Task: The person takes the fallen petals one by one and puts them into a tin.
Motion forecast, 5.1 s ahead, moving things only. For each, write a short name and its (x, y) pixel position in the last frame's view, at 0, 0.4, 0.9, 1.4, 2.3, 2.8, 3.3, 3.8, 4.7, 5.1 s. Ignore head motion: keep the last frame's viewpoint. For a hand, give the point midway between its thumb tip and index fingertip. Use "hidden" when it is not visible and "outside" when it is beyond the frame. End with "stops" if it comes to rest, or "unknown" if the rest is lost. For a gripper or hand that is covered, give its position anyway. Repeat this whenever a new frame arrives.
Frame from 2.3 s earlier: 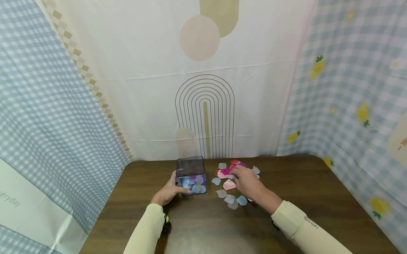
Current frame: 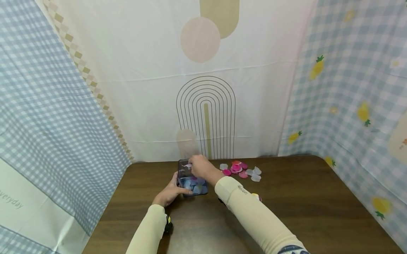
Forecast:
pale pink and magenta petal bunch: (189, 166) (188, 167) (188, 168) (190, 172) stops
right hand: (193, 166) (192, 167) (192, 168) (190, 169) (195, 159) (244, 165) (265, 172) (268, 177) (259, 174) (253, 175)

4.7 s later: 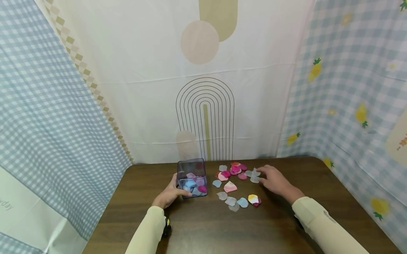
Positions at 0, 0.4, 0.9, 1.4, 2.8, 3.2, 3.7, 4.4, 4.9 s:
white petal bunch: (254, 175) (253, 176) (252, 175) (253, 175) (247, 166) (243, 168) (232, 169) (193, 168) (188, 169)
rose pink petal: (242, 176) (242, 176) (246, 178) (246, 177) (253, 178) stops
right hand: (258, 175) (253, 176) (253, 176) (255, 176) (248, 166) (243, 167) (233, 168) (196, 166) (190, 167)

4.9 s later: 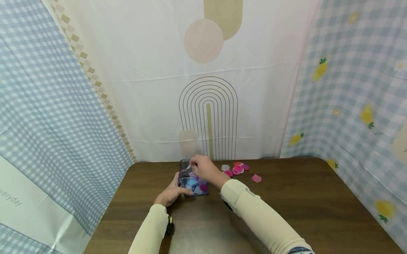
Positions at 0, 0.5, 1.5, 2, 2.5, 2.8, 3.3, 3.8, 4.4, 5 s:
right hand: (193, 167) (192, 168) (190, 168) (190, 168) (206, 162) (239, 163) (255, 173) (254, 178) stops

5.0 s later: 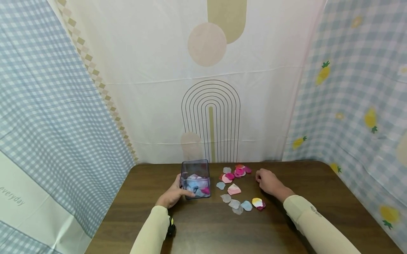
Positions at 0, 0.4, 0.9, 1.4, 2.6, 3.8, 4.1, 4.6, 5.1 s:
rose pink petal: (258, 179) (251, 174) (241, 182) (222, 173) (194, 172) (202, 182) stops
right hand: (259, 181) (250, 175) (240, 183) (222, 173) (194, 171) (195, 173) (195, 173) (195, 172) (195, 166)

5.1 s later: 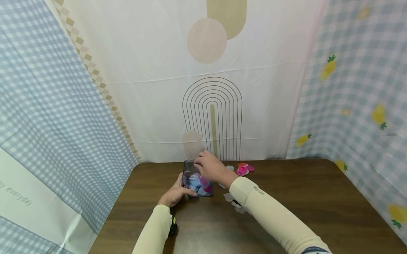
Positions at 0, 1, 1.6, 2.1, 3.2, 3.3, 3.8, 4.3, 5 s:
yellow, white and blue petal bunch: (254, 204) (254, 204) (254, 204) (251, 200) (253, 195) (252, 193) (239, 177) (220, 168) (215, 163)
right hand: (197, 165) (258, 175) (253, 198) (251, 198) (252, 190) (251, 187) (238, 173) (220, 163) (214, 157)

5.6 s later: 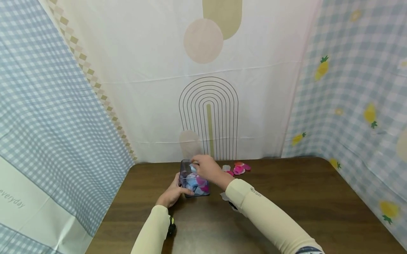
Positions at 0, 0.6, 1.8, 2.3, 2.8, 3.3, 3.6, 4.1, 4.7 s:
yellow, white and blue petal bunch: (193, 168) (191, 171) (193, 174) (197, 181) stops
right hand: (193, 164) (192, 169) (192, 168) (192, 168) (192, 168) (191, 165) (198, 161) (245, 173) (244, 188)

